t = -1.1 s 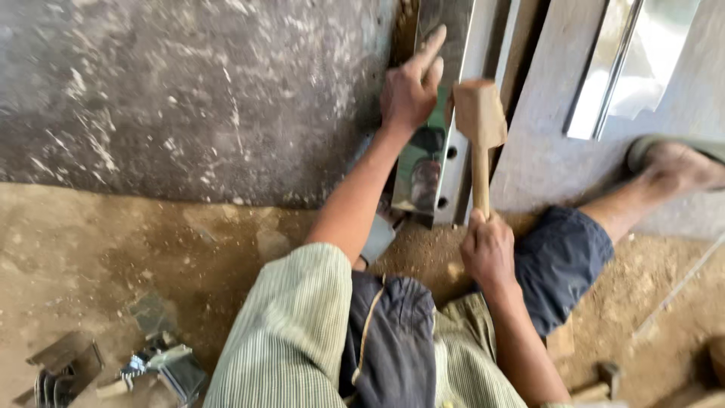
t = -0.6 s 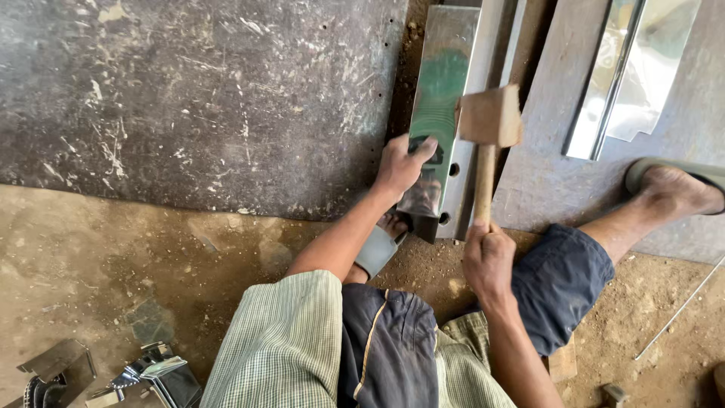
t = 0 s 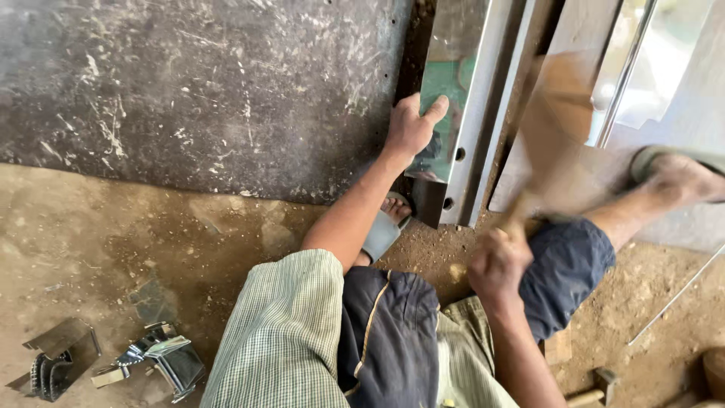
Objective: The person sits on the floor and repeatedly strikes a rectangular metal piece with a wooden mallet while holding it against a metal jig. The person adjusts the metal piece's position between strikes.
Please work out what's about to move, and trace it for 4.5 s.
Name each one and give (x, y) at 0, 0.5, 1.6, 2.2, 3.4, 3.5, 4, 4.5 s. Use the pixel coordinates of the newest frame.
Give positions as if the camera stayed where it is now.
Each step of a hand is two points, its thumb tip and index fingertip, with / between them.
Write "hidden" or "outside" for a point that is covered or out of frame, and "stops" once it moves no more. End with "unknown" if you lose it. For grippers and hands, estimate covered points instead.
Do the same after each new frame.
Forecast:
wooden mallet: (549, 153) (565, 186) (516, 216) (472, 202) (539, 206) (515, 192) (528, 187) (542, 179)
shiny rectangular metal strip: (449, 70) (445, 75) (444, 83) (444, 87) (448, 99) (449, 81) (446, 105) (444, 116)
left hand: (445, 100)/(438, 107) (446, 99)/(433, 103) (445, 102)/(439, 97) (456, 118)/(447, 83) (459, 109)/(452, 72) (458, 115)/(453, 77) (457, 125)/(452, 90) (450, 145)/(445, 111)
right hand: (493, 224)/(490, 244) (497, 262)/(482, 269) (510, 277)/(475, 302) (452, 263)/(450, 286) (483, 257)/(468, 271) (487, 255)/(473, 268) (492, 240)/(480, 254) (487, 231)/(473, 247)

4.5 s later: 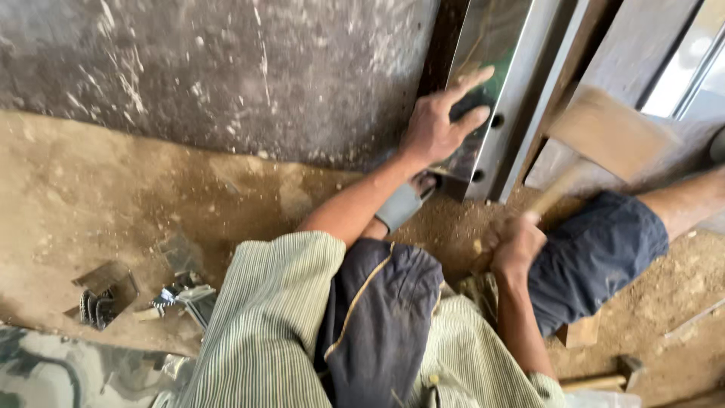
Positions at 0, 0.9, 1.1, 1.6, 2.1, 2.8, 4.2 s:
wooden mallet: (591, 153) (639, 167) (601, 141) (564, 107) (673, 108) (605, 43) (525, 116)
shiny rectangular metal strip: (481, 74) (472, 92) (476, 86) (472, 97) (471, 104) (470, 105) (491, 33)
left hand: (484, 109)/(483, 68) (507, 55)/outside (496, 63)/(509, 3) (494, 74)/(508, 13) (502, 75)/(512, 10) (498, 77)/(509, 9) (445, 74)/(445, 22)
right hand: (518, 208)/(500, 225) (535, 212)/(517, 225) (545, 206)/(518, 218) (546, 180)/(518, 200) (564, 161)/(533, 174) (557, 134)/(536, 155) (495, 170)/(474, 188)

